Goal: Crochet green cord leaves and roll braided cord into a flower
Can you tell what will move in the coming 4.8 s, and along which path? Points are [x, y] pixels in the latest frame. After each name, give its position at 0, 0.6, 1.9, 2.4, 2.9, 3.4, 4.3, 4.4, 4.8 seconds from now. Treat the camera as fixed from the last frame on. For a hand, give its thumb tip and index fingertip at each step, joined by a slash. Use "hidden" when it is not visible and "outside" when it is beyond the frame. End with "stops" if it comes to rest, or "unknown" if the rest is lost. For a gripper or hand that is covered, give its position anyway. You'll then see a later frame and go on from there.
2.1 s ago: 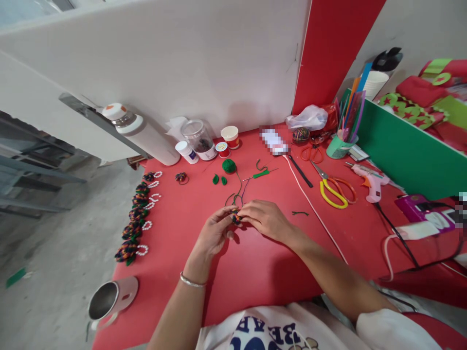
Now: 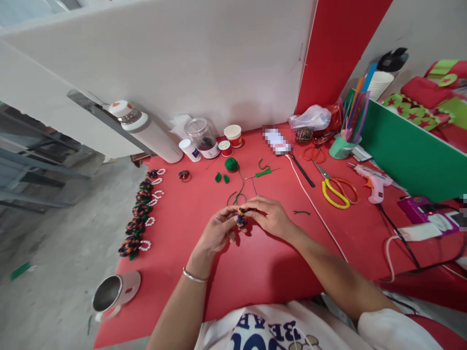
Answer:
multicolored braided cord flower: [242, 219] [241, 217] [234, 215] [236, 223] [242, 230] stops
left hand: [240, 217]/[241, 210] [241, 217]/[242, 208] [230, 213]/[228, 206] [235, 220]/[236, 213] [234, 229]/[245, 223] [235, 230]/[244, 220] [241, 193]/[244, 194] [242, 192]/[244, 194] [249, 191]/[248, 176]
right hand: [247, 212]/[239, 209] [246, 212]/[239, 210] [252, 210]/[244, 201] [261, 203]/[256, 206] [285, 177]/[282, 173] [293, 166]/[292, 160] [250, 202]/[249, 201] [250, 199]/[248, 199] [243, 184]/[242, 180]

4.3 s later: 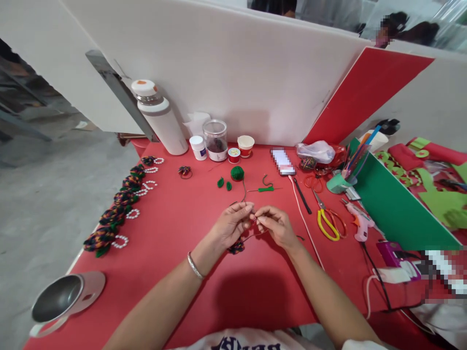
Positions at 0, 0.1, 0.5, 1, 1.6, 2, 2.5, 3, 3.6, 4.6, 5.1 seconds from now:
left hand: [253, 207]/[252, 208] [254, 206]/[252, 208] [256, 206]/[256, 190] [253, 201]/[251, 188] [254, 195]/[252, 200] [253, 195]/[252, 199] [254, 196]/[253, 200] [253, 195]/[252, 199] [253, 195]/[251, 199] [250, 195]/[248, 198] [250, 191]/[248, 196]
right hand: [259, 218]/[257, 217] [259, 215]/[256, 214] [250, 197]/[250, 192] [255, 197]/[252, 196] [255, 193]/[253, 195] [254, 196]/[254, 187] [255, 197]/[254, 185] [253, 197]/[254, 185] [253, 196]/[253, 187] [252, 198]/[252, 189] [251, 197]/[250, 193]

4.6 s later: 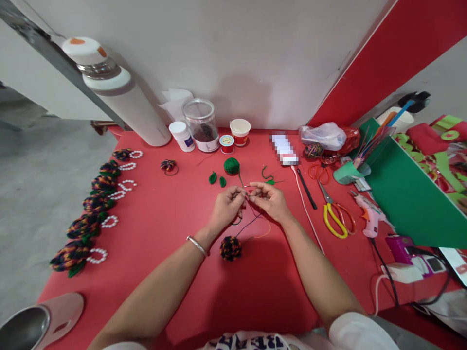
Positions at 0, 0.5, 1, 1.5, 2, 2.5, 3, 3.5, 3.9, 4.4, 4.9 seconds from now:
right hand: [250, 198]/[249, 186] [248, 196]/[247, 190] [249, 193]/[247, 191] [251, 194]/[248, 194] [250, 195]/[247, 193] [248, 193]/[245, 190] [251, 191]/[250, 194] [247, 195]/[243, 189] [250, 192]/[248, 193] [254, 190]/[252, 193] [266, 171]/[265, 174]

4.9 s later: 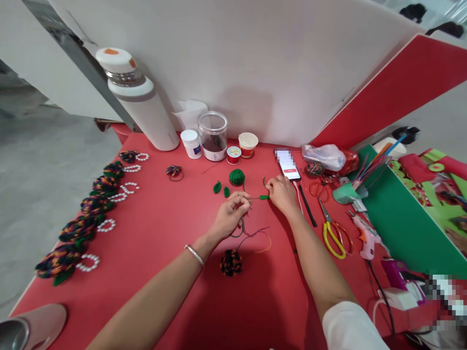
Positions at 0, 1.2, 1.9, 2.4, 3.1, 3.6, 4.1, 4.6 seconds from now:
short green cord piece: [265, 182] [247, 205] [253, 204] [251, 201] [253, 204] [250, 208] [253, 210] [255, 208]
right hand: [269, 185]/[267, 188] [251, 204]/[251, 206] [252, 201]/[252, 207] [253, 203]/[251, 191] [252, 207]/[248, 191] [268, 196]/[267, 194] [262, 209]/[259, 208] [256, 212]/[250, 204]

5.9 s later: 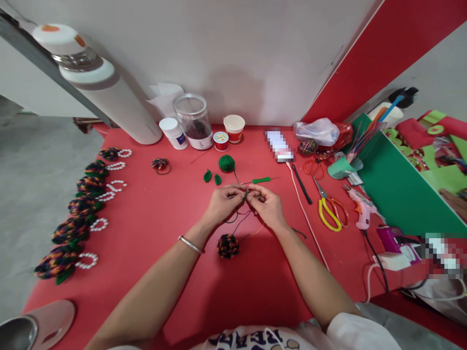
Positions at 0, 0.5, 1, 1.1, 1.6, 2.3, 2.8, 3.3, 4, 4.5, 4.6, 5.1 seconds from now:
right hand: [247, 197]/[246, 186] [247, 198]/[247, 186] [249, 196]/[250, 186] [249, 197]/[249, 187] [257, 190]/[250, 184] [253, 190]/[251, 194] [250, 193]/[243, 189] [249, 192]/[249, 199] [249, 194]/[249, 200] [250, 192]/[249, 198] [250, 192]/[249, 198] [246, 194]/[244, 194]

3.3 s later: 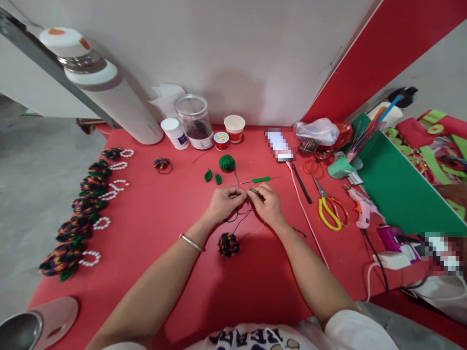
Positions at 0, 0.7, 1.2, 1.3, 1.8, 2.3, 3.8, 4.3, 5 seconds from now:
left hand: [248, 196]/[245, 199] [245, 193]/[238, 190] [249, 194]/[241, 189] [247, 192]/[241, 187] [247, 192]/[241, 187] [252, 194]/[247, 197] [248, 192]/[246, 194] [248, 193]/[245, 193] [248, 193]/[248, 200]
right hand: [249, 191]/[250, 199] [249, 193]/[249, 199] [250, 192]/[249, 198] [250, 191]/[249, 198] [246, 193]/[244, 193] [250, 192]/[247, 194] [247, 193]/[249, 181] [248, 190]/[250, 179] [250, 190]/[252, 183]

